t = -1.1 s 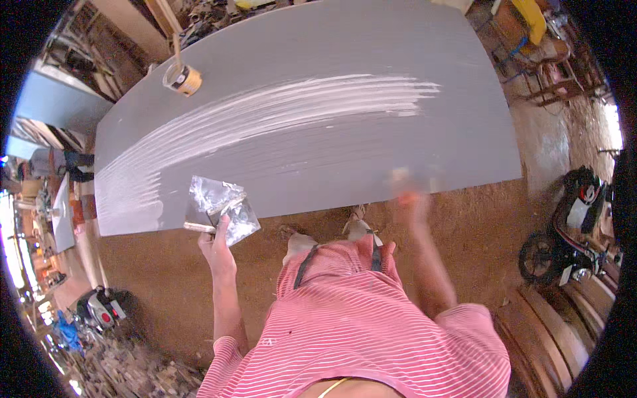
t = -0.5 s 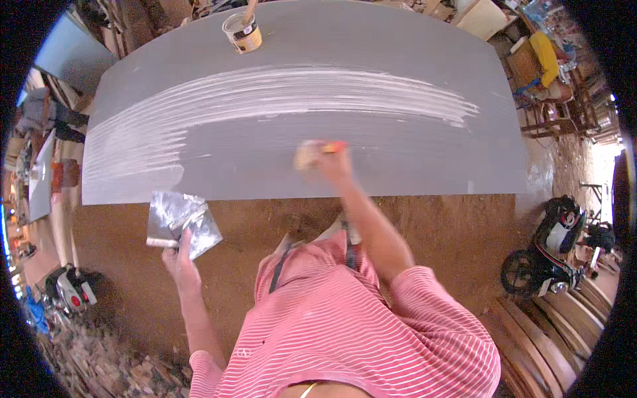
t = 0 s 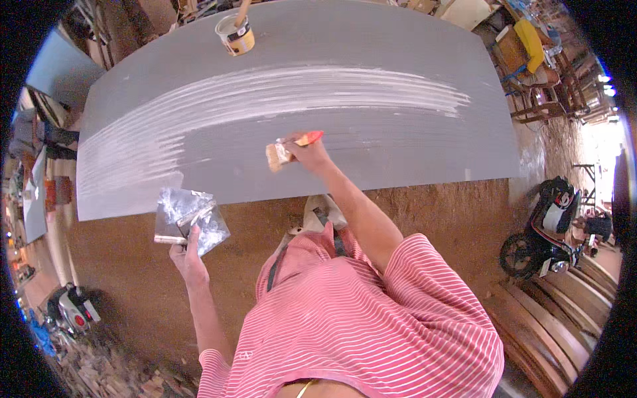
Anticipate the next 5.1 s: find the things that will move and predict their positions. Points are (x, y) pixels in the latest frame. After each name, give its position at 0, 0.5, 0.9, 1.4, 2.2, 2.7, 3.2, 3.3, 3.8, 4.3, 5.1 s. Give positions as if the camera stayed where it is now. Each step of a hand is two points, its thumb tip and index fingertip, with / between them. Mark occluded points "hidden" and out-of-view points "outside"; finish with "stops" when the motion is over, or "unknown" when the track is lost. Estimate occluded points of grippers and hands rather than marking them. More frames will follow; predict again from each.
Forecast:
paintbrush with red-tipped handle: (291, 149) (274, 145) (475, 127) (236, 144) (327, 176) (369, 202) (424, 197) (471, 201) (458, 165) (438, 180) (378, 93)
wide metal scraper with wooden grip: (173, 215) (180, 164) (170, 185) (165, 186) (179, 150) (178, 138) (224, 160) (234, 166) (252, 168) (329, 171) (278, 145)
putty-smeared metal scraper: (209, 229) (212, 185) (199, 199) (196, 193) (206, 163) (203, 154) (248, 181) (257, 185) (280, 197) (348, 199) (304, 171)
left hand: (195, 231)/(192, 225) (189, 197)/(188, 194) (188, 192)/(185, 191) (184, 193)/(182, 191) (196, 160)/(196, 158) (195, 149)/(195, 151) (239, 175)/(235, 170) (248, 183)/(245, 179) (266, 190)/(263, 183) (341, 190)/(340, 190) (285, 159)/(293, 157)
right hand: (320, 143)/(321, 142) (283, 147)/(278, 150) (463, 133)/(453, 129) (229, 151)/(231, 155) (328, 176)/(324, 175) (359, 200)/(356, 198) (425, 195)/(417, 191) (471, 197)/(466, 194) (454, 160)/(439, 158) (438, 170)/(432, 168) (391, 86)/(388, 90)

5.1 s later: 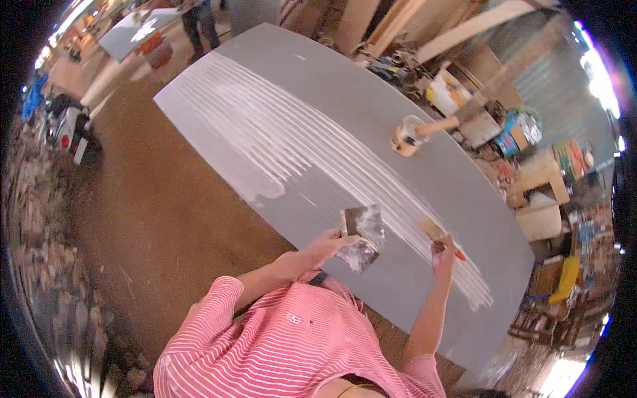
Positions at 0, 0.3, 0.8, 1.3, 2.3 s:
paintbrush with red-tipped handle: (440, 237) (457, 181) (451, 175) stops
wide metal scraper with wooden grip: (358, 222) (338, 220) (346, 201) (324, 265) (240, 371)
putty-smeared metal scraper: (359, 255) (343, 249) (372, 221) (369, 263) (266, 352)
left hand: (356, 237)/(359, 238) (337, 232)/(339, 240) (351, 208)/(350, 216) (322, 268)/(321, 256) (240, 379)/(236, 365)
right hand: (450, 235)/(445, 237) (459, 190)/(456, 188) (376, 232)/(375, 231) (382, 268)/(379, 258) (268, 356)/(267, 348)

